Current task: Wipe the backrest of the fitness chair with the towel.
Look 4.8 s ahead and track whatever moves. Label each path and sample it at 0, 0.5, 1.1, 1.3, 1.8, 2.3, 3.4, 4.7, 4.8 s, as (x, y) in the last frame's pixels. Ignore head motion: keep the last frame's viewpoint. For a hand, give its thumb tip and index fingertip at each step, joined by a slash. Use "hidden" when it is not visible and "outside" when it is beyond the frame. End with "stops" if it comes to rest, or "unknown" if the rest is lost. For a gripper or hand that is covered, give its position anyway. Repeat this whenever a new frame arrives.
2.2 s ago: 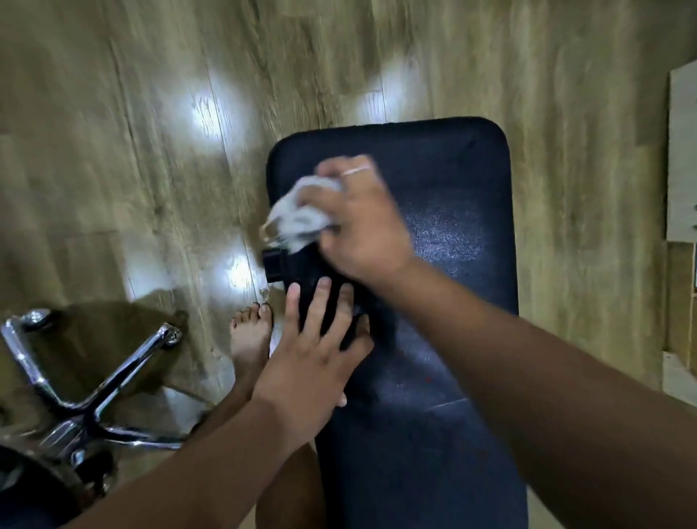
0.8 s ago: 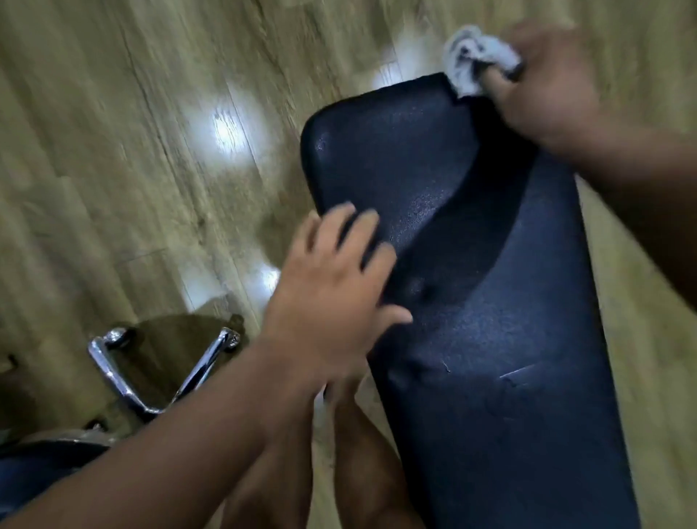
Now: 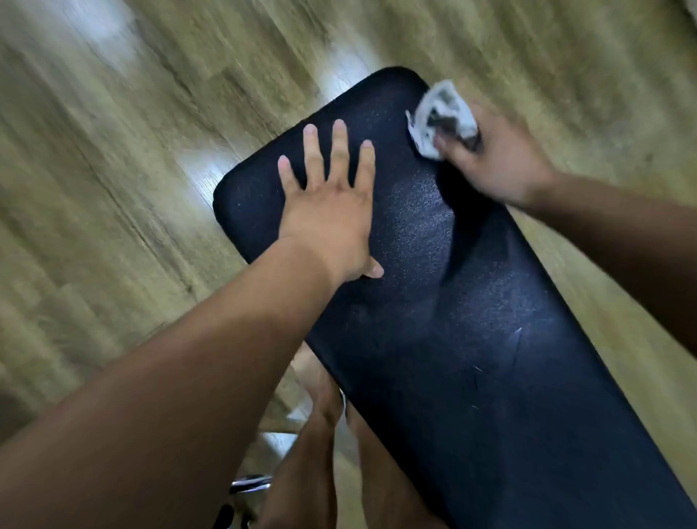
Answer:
small frayed white towel: (441, 120) (399, 90) (522, 268) (399, 96) (628, 387) (424, 135) (521, 449) outside outside
left hand: (376, 268)/(359, 139) (376, 267)/(368, 140) (376, 264)/(392, 134) (375, 266)/(388, 139) (376, 268)/(389, 132) (367, 264)/(393, 134) (367, 264)/(401, 136) outside/(654, 518) outside/(651, 516)
right hand: (444, 154)/(442, 130) (404, 102)/(402, 80) (534, 290)/(537, 256) (403, 116)/(429, 74) (625, 395)/(615, 406) (421, 170)/(451, 117) (519, 488)/(544, 437) outside outside

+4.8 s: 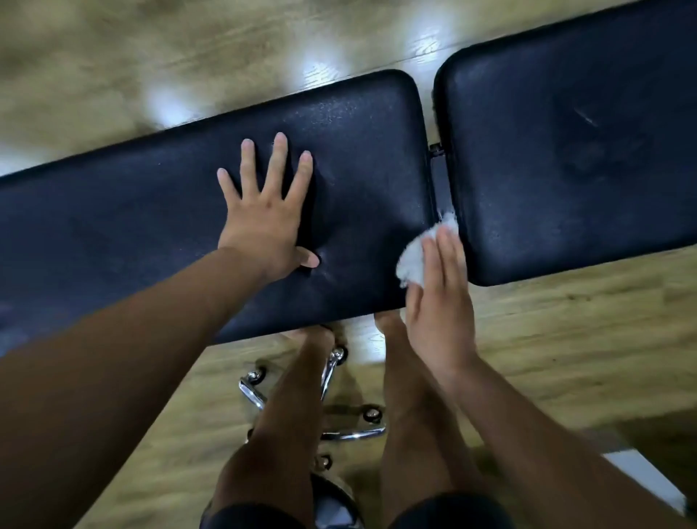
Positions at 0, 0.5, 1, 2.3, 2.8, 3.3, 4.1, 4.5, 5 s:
small frayed white towel: (424, 254) (417, 256) (313, 260) (6, 220) (327, 135) (378, 274) outside outside (102, 365)
left hand: (320, 257)/(303, 151) (317, 256)/(303, 152) (145, 319)/(106, 294) (144, 304)/(42, 270) (278, 285)/(191, 222) (265, 270)/(191, 220) outside (99, 371)/(107, 359) (173, 337)/(144, 332)
right hand: (420, 284)/(436, 246) (417, 261)/(431, 225) (278, 296)/(274, 259) (10, 242)/outside (321, 166)/(314, 119) (370, 309)/(353, 268) (5, 387)/outside (12, 388)/outside (87, 382)/(81, 358)

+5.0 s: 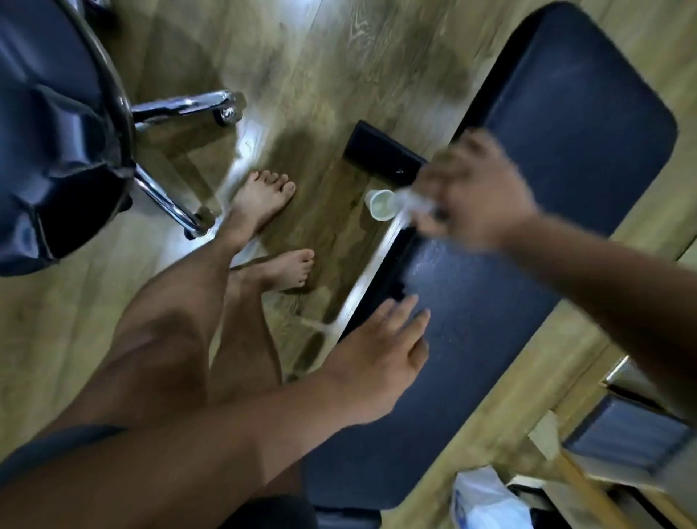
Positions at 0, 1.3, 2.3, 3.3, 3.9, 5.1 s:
small frayed white towel: (419, 204) outside (687, 97) (635, 216) (449, 447) outside
left hand: (392, 359)/(413, 326) (464, 220)/(509, 166) (505, 223)/(600, 164) (499, 248)/(614, 209) (413, 406)/(487, 429) (370, 418)/(441, 437)
right hand: (423, 191)/(441, 174) outside outside/(679, 115) (639, 223)/(632, 217) (446, 456)/(445, 448) outside

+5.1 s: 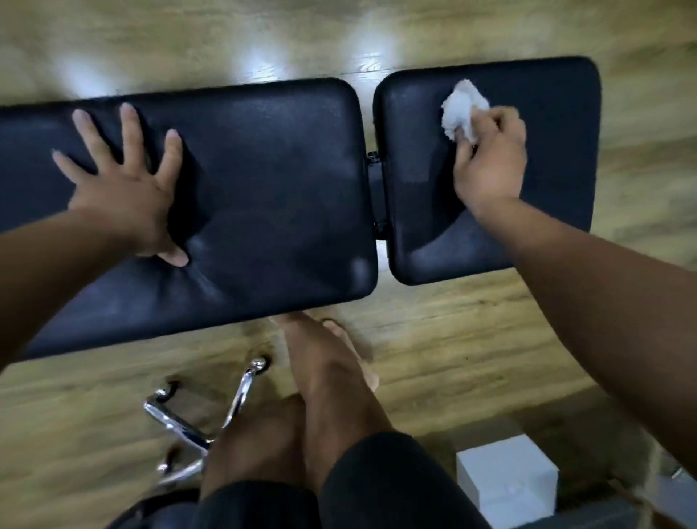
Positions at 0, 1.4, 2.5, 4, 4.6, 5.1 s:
small frayed white towel: (463, 110) (412, 204) (378, 147) (598, 193) (600, 140) (600, 219)
left hand: (195, 267)/(175, 124) (377, 283)/(356, 156) (361, 275)/(351, 157) (532, 229)/(562, 105) (530, 230)/(568, 100) (523, 234)/(561, 105)
right hand: (464, 136)/(469, 126) (439, 220)/(421, 206) (369, 132)/(366, 123) (602, 195)/(595, 221) (605, 155)/(601, 139) (589, 229)/(584, 237)

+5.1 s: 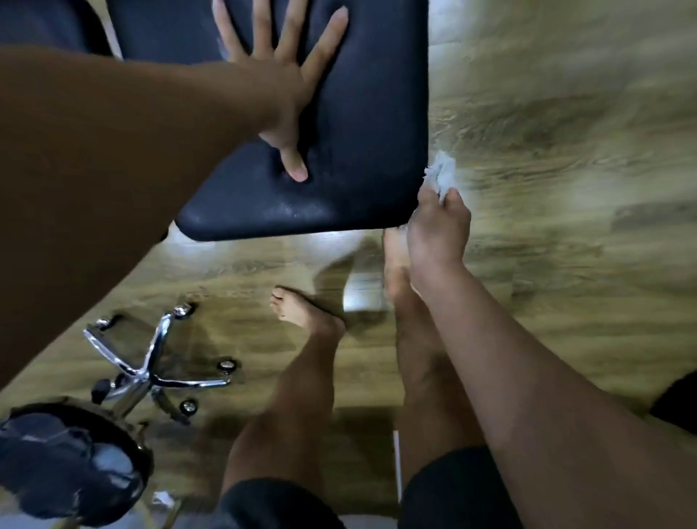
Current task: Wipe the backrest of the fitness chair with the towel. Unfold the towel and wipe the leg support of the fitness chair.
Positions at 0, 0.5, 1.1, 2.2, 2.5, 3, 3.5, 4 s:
small frayed white towel: (440, 175) (274, 237) (159, 323) (294, 147) (293, 132) (200, 122) (158, 155) (177, 121)
left hand: (308, 187)/outside (206, 245)/(193, 208) (128, 313)/(162, 304) (260, 191)/(264, 192) (285, 150)/(308, 156) (192, 113)/(135, 36) (147, 149)/(227, 158) (141, 164)/(152, 166)
right hand: (429, 189)/(417, 198) (277, 244)/(282, 231) (144, 325)/(153, 319) (268, 106)/(252, 106) (255, 112)/(240, 87) (278, 191)/(283, 158) (131, 102)/(116, 106) (216, 102)/(205, 77)

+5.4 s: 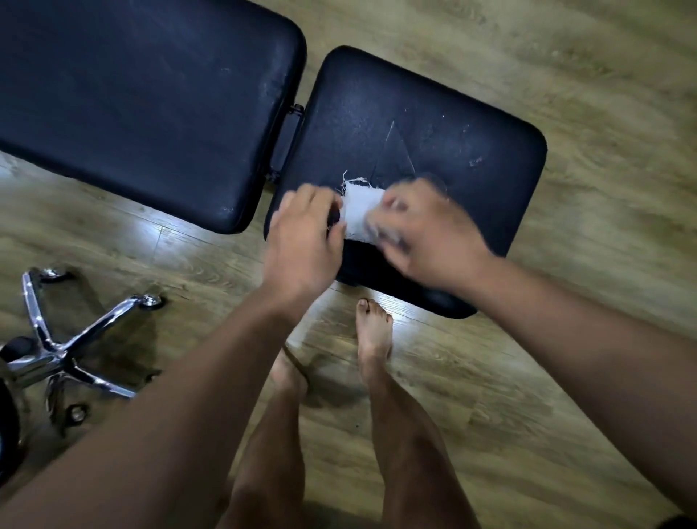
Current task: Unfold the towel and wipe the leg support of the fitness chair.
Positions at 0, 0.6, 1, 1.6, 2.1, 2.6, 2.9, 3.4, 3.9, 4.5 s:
small frayed white towel: (366, 212) (376, 194) (488, 102) (409, 105) (162, 192) (150, 5) (125, 48) (32, 122) outside outside
left hand: (334, 229)/(332, 209) (323, 267)/(318, 218) (329, 271)/(321, 224) (245, 225)/(224, 182) (115, 176)/(103, 147) (81, 171)/(75, 144) (49, 176)/(48, 136) (13, 187)/outside outside outside
right hand: (387, 241)/(371, 225) (399, 250)/(378, 231) (502, 143)/(484, 120) (415, 120)/(404, 94) (174, 224)/(161, 217) (158, 82)/(159, 70) (148, 83)/(134, 65) (51, 150)/(49, 143) outside outside

